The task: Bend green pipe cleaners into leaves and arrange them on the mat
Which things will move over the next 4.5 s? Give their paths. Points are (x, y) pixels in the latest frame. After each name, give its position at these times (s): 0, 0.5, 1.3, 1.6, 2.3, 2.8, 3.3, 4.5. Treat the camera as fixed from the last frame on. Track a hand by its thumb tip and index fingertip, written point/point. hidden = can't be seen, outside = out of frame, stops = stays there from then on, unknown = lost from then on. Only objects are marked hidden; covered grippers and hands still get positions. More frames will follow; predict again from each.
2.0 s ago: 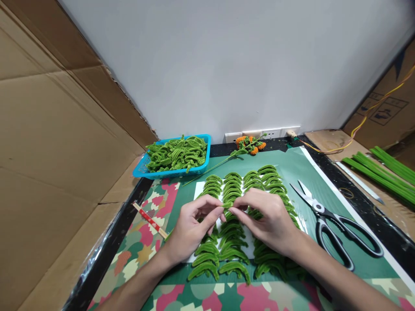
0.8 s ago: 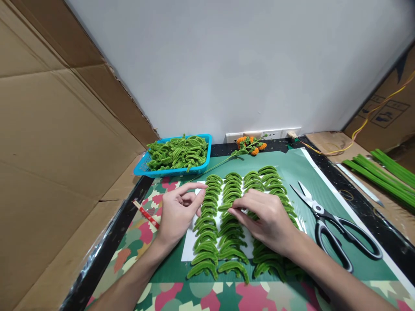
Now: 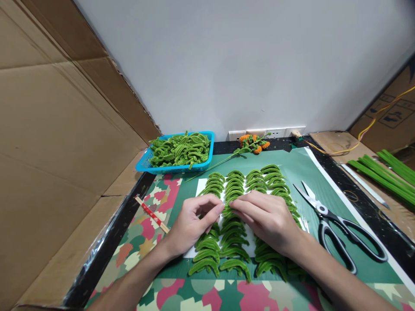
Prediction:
left hand: (225, 206)/(223, 214) (228, 209)/(226, 212) (229, 213)/(227, 211) (227, 205)/(225, 208) (230, 210)/(226, 212) (221, 215)/(227, 217) (224, 209)/(222, 208) (229, 205)/(227, 215)
right hand: (238, 208)/(232, 210) (236, 212)/(232, 213) (225, 213)/(235, 224) (229, 209)/(228, 211) (243, 221)/(234, 211) (224, 205)/(232, 224) (235, 214)/(233, 214) (239, 215)/(236, 217)

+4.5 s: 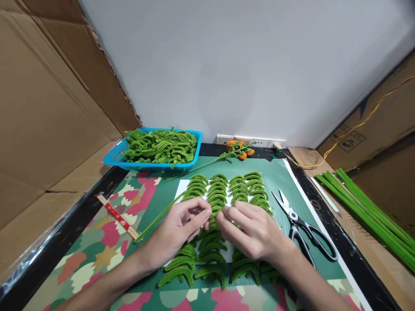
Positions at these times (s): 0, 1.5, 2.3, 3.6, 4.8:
green pipe cleaner leaf: (215, 213) (214, 224) (211, 216) (214, 215) (212, 225)
left hand: (213, 211)/(209, 221) (210, 226)/(206, 230) (206, 219)/(206, 221) (209, 218)/(208, 220) (208, 226)/(199, 241)
right hand: (222, 222)/(219, 224) (216, 226)/(225, 243) (217, 217)/(215, 223) (221, 216)/(219, 223) (218, 220)/(220, 238)

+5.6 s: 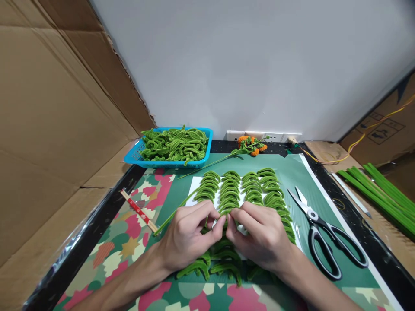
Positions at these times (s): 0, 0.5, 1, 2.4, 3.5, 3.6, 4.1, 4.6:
green pipe cleaner leaf: (227, 216) (229, 210) (230, 217) (279, 164) (243, 165) (243, 165) (233, 169) (233, 169)
left hand: (220, 217)/(217, 227) (223, 214)/(227, 210) (220, 220)/(232, 220) (266, 164)/(262, 165) (249, 165)/(246, 167) (249, 164)/(246, 167) (247, 155)/(243, 160) (210, 131)/(207, 129)
right hand: (231, 216)/(232, 229) (235, 211)/(235, 223) (234, 222)/(234, 233) (274, 166)/(269, 170) (285, 164)/(280, 170) (286, 164)/(280, 170) (294, 164)/(289, 168) (297, 168)/(300, 178)

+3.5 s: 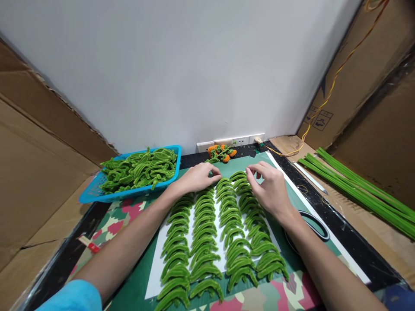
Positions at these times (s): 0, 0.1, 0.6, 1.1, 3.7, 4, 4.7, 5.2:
green pipe cleaner leaf: (213, 179) (213, 179) (202, 189) stops
long green pipe cleaner: hidden hidden hidden hidden (246, 188) (221, 207) (198, 204) (202, 202)
left hand: (221, 177)/(221, 179) (221, 175)/(221, 178) (215, 169)/(214, 173) (169, 155)/(167, 153) unknown
right hand: (248, 170)/(246, 176) (248, 170)/(246, 176) (257, 167)/(255, 172) (264, 170)/(269, 178) (221, 197)/(213, 197) (186, 233)/(179, 234) (213, 215)/(210, 226) (200, 304)/(170, 241)

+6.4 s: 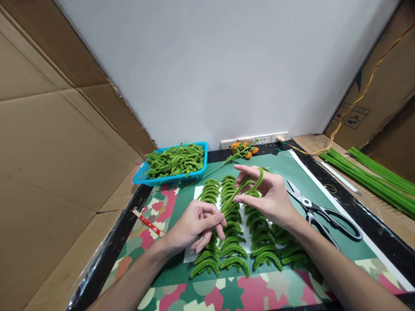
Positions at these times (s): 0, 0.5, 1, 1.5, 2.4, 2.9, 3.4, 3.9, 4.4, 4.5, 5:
long green pipe cleaner: (243, 192) (241, 193) (241, 192) (240, 193) (239, 194) (238, 197) stops
left hand: (224, 215)/(223, 228) (222, 212)/(228, 224) (222, 211)/(229, 227) (224, 216)/(224, 229) (225, 220)/(227, 238) (222, 226)/(222, 243) (219, 224)/(222, 240) (222, 228)/(223, 247) (221, 229)/(223, 248) (221, 229)/(223, 247) (220, 225)/(222, 245)
right hand: (235, 198)/(234, 167) (243, 185)/(233, 175) (242, 185)/(240, 172) (239, 186)/(238, 177) (243, 183)/(240, 177) (253, 171)/(245, 175) (255, 167)/(244, 179) (252, 171)/(247, 169) (253, 169)/(246, 171) stops

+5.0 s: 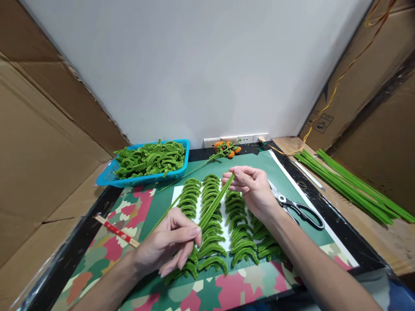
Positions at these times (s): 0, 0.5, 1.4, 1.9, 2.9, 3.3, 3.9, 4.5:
long green pipe cleaner: (217, 200) (216, 200) (216, 190) (210, 185) (206, 180) (207, 181) (206, 183) (207, 187)
left hand: (198, 230)/(200, 250) (198, 230)/(202, 249) (193, 209)/(192, 220) (186, 194)/(187, 197) (183, 189)/(182, 191) (183, 189)/(182, 195) (186, 192)/(184, 197) (189, 195)/(186, 196)
right hand: (233, 168)/(230, 171) (232, 169)/(230, 171) (221, 184)/(217, 188) (226, 180)/(222, 180) (233, 172)/(228, 171) (234, 172)/(232, 171) (232, 173)/(229, 174) (224, 185)/(224, 183)

